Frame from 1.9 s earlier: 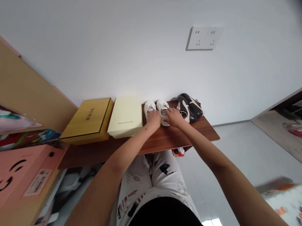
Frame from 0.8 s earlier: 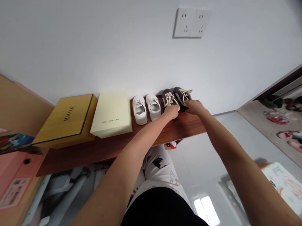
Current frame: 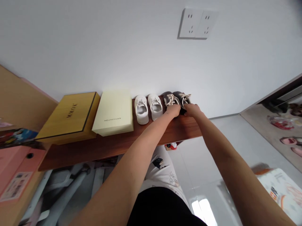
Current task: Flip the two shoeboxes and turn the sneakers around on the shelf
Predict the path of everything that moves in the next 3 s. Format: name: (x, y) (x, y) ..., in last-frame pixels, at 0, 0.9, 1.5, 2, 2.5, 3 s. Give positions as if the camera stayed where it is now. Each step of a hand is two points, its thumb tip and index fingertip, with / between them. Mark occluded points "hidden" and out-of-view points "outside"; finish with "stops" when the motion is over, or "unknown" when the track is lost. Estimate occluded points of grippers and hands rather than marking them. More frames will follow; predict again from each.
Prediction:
mustard yellow shoebox: (70, 116) (70, 116) (69, 118) (65, 120) (74, 119) (73, 119)
left hand: (178, 114)/(179, 111) (134, 162)/(137, 163) (61, 131)/(60, 135) (77, 145)/(79, 142) (88, 142)/(88, 142) (85, 142)/(86, 141)
right hand: (186, 115)/(184, 110) (139, 165)/(136, 162) (110, 122)/(115, 122) (107, 133)/(102, 128) (115, 137)/(114, 136) (115, 136)/(113, 135)

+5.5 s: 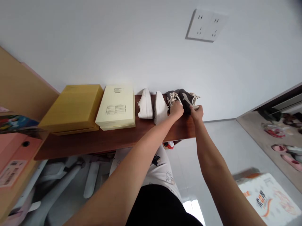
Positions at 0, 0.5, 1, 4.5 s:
right hand: (190, 107)/(194, 108) (196, 106)/(196, 106) (198, 123)/(198, 120) (63, 114)/(88, 105)

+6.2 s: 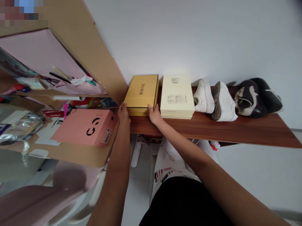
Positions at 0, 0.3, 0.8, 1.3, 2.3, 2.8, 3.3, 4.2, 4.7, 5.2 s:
cream shoebox: (177, 97) (177, 97) (177, 96) (176, 96) (181, 96) (184, 96) (175, 102) (175, 96) stops
left hand: (124, 102)/(125, 103) (126, 109)/(124, 108) (168, 115)/(163, 110) (169, 118)/(162, 107) (169, 113)/(170, 106) (170, 112)/(169, 113) (164, 113)/(158, 110) (164, 106)/(158, 103) (166, 112)/(157, 108) (212, 113)/(198, 100)
right hand: (148, 105)/(157, 104) (159, 115)/(165, 103) (193, 102)/(195, 97) (193, 104)/(188, 105) (190, 101)/(194, 91) (204, 104)/(204, 95) (195, 112)/(187, 109) (190, 105)/(192, 99) (196, 114)/(199, 105) (228, 118)/(233, 112)

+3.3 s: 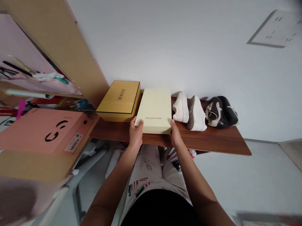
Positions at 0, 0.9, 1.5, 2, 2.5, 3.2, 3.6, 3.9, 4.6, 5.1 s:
white sneaker: (197, 115) (197, 115) (197, 115) (198, 115) (201, 113) (196, 109) (194, 109) stops
left hand: (142, 120)/(138, 117) (143, 113)/(139, 110) (144, 119)/(136, 115) (187, 123)/(176, 110) (190, 121)/(183, 111) (184, 118)/(185, 112) (183, 116)/(183, 112) (182, 116)/(183, 112) (219, 126)/(214, 118) (222, 128)/(219, 123)
right hand: (172, 122)/(166, 117) (168, 114)/(171, 109) (172, 123)/(176, 115) (199, 129)/(204, 124) (199, 126)/(201, 121) (195, 124)/(195, 117) (193, 122)/(192, 115) (191, 122)/(191, 115) (233, 115)/(238, 113) (228, 119)/(233, 115)

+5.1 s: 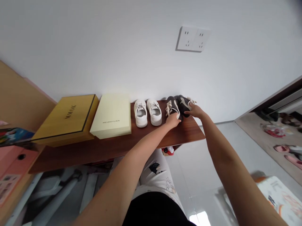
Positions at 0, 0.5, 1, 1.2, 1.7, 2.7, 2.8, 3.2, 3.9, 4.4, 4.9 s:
mustard yellow shoebox: (67, 119) (67, 119) (67, 119) (67, 119) (67, 119) (53, 111) (58, 116) (71, 120) (71, 119) stops
cream shoebox: (112, 116) (112, 116) (112, 116) (112, 116) (112, 116) (104, 112) (109, 113) (118, 116) (114, 116) stops
left hand: (180, 122)/(177, 118) (177, 120)/(177, 116) (176, 120)/(176, 115) (177, 119)/(178, 115) (132, 133)/(131, 128) (68, 137)/(59, 137) (71, 142)/(70, 140) (83, 146)/(82, 146) (77, 146)/(78, 141) (125, 134)/(123, 123) unknown
right hand: (184, 113)/(187, 109) (184, 118)/(184, 112) (183, 118)/(183, 113) (183, 119)/(182, 113) (155, 120)/(156, 115) (90, 134)/(91, 128) (97, 135)/(93, 131) (109, 141)/(108, 141) (116, 143)/(115, 140) (157, 124)/(161, 116) (160, 115)/(165, 114)

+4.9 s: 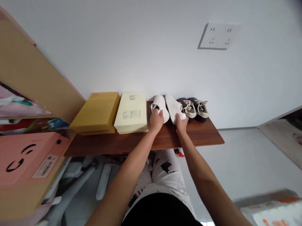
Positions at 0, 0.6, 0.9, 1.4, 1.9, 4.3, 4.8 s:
mustard yellow shoebox: (96, 112) (96, 112) (96, 112) (96, 112) (96, 112) (85, 111) (88, 112)
black sneaker with cream laces: (187, 109) (187, 109) (187, 109) (192, 103) (188, 108) stops
black sneaker with cream laces: (200, 109) (200, 109) (200, 109) (205, 102) (201, 108) stops
right hand: (176, 114)/(181, 114) (178, 117)/(179, 118) (198, 117)/(203, 115) (210, 110)/(213, 111) (211, 114)/(216, 117) (101, 122)/(109, 118) (87, 115)/(102, 110)

